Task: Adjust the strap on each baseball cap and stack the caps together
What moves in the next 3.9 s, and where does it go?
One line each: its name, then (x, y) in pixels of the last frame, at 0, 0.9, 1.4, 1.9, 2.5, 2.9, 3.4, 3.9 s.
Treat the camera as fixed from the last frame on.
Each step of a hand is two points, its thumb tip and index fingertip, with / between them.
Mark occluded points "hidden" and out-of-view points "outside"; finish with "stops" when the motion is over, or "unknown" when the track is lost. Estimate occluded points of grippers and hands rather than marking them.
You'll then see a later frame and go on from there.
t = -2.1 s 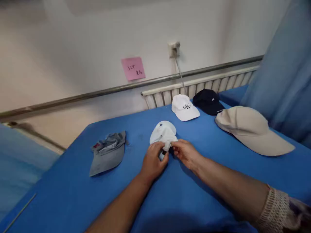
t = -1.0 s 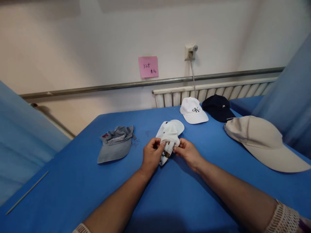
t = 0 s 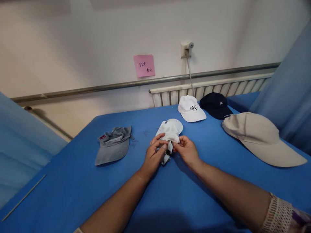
pale blue baseball cap with pony logo: (169, 135) (170, 136) (172, 137) (173, 136) (175, 135) (176, 134) (175, 139) (175, 139)
left hand: (166, 146)/(169, 146) (165, 146)/(163, 152) (165, 145)/(165, 150) (166, 144)/(163, 145) (164, 149)/(165, 145) (167, 150)/(169, 148) (159, 143)/(159, 141) (164, 139)/(164, 137)
right hand: (172, 142)/(175, 142) (171, 148)/(172, 145) (171, 148)/(172, 145) (170, 146)/(172, 144) (174, 140)/(176, 147) (174, 141)/(172, 142) (176, 143)/(176, 136) (176, 147)/(174, 139)

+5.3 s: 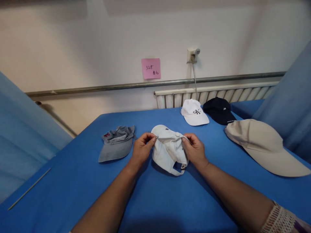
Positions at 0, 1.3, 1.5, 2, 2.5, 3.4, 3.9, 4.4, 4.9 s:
pale blue baseball cap with pony logo: (170, 150) (169, 162) (166, 161) (165, 162) (166, 163) (163, 165) (162, 164) (165, 160) (182, 165)
left hand: (156, 139)/(156, 139) (156, 157)/(157, 155) (149, 153)/(147, 150) (149, 154)/(150, 148) (152, 160)/(152, 162) (161, 154)/(161, 145) (158, 149)/(158, 149) (156, 144)/(158, 143) (171, 135)/(171, 138)
right hand: (184, 139)/(183, 139) (176, 155)/(180, 157) (177, 153)/(179, 155) (176, 155)/(178, 157) (175, 154)/(177, 156) (172, 158)/(173, 160) (175, 149)/(172, 138) (180, 142)/(178, 142) (204, 146)/(203, 147)

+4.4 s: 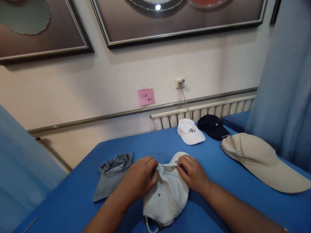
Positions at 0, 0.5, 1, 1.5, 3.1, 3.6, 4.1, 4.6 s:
pale blue baseball cap with pony logo: (167, 190) (185, 194) (188, 197) (219, 172) (229, 166) stops
gray denim baseball cap: (112, 175) (112, 175) (112, 175) (112, 175) (112, 175) (109, 175) (134, 167) (157, 160)
left hand: (155, 172)/(157, 172) (169, 161)/(169, 164) (173, 160)/(174, 162) (208, 140)/(209, 143) (166, 176)/(170, 174) (132, 169)/(124, 166) (142, 167)/(145, 165) (139, 166)/(143, 161)
right hand: (179, 167)/(178, 168) (203, 169)/(203, 170) (187, 170)/(192, 174) (224, 151)/(229, 157) (186, 162)/(182, 159) (173, 179)/(170, 179) unknown

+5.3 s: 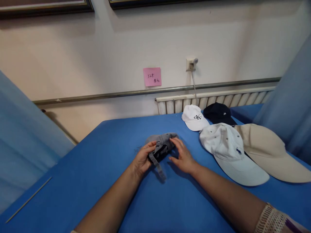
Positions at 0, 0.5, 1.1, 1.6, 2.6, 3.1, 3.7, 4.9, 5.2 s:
gray denim baseball cap: (161, 148) (163, 149) (160, 153) (164, 158) (162, 160) (163, 160) (161, 163) (160, 165) (159, 165)
left hand: (158, 148)/(158, 142) (160, 149)/(161, 144) (151, 142)/(150, 140) (148, 148)/(151, 140) (156, 145)/(159, 145) (171, 155)/(169, 155) (162, 147)/(160, 145) (165, 154)/(165, 155) (166, 154)/(164, 159)
right hand: (172, 157)/(170, 140) (173, 157)/(170, 146) (175, 149)/(173, 149) (181, 141)/(181, 141) (173, 154)/(171, 148) (172, 156)/(172, 156) (173, 152)/(171, 146) (172, 157)/(170, 150) (171, 158)/(169, 152)

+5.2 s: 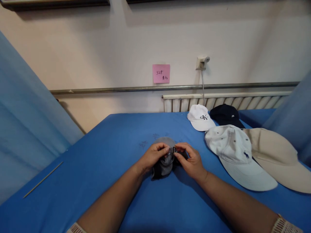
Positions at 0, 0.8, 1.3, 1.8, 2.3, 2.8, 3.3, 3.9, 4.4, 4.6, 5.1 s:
left hand: (172, 149)/(169, 154) (173, 150)/(170, 155) (175, 154)/(174, 149) (174, 157)/(177, 152) (172, 156)/(173, 153) (172, 152)/(171, 147) (174, 155)/(175, 150) (171, 150)/(167, 152) (172, 152)/(169, 152) (170, 150)/(168, 150) (170, 148)/(167, 148)
right hand: (177, 154)/(175, 147) (175, 155)/(173, 149) (176, 154)/(175, 148) (178, 154)/(178, 155) (183, 149)/(183, 152) (173, 155)/(172, 149) (174, 154)/(174, 152) (175, 155)/(172, 152) (174, 154)/(171, 150) stops

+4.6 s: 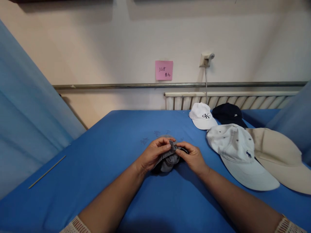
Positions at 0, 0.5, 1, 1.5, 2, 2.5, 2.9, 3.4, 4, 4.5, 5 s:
left hand: (172, 147)/(169, 146) (172, 144)/(169, 145) (174, 148)/(172, 151) (173, 151)/(170, 153) (174, 148)/(171, 152) (175, 148)/(171, 150) (178, 152)/(176, 145) (176, 153)/(178, 148) (178, 151)/(177, 149) (173, 150)/(171, 147) (177, 158)/(175, 160)
right hand: (175, 151)/(174, 147) (176, 151)/(174, 147) (176, 152)/(173, 146) (173, 155)/(172, 149) (173, 154)/(172, 148) (174, 154)/(173, 148) (176, 153)/(177, 147) (181, 147)/(182, 149) (186, 144)/(186, 147) (183, 148)/(182, 147) (185, 147)/(186, 146)

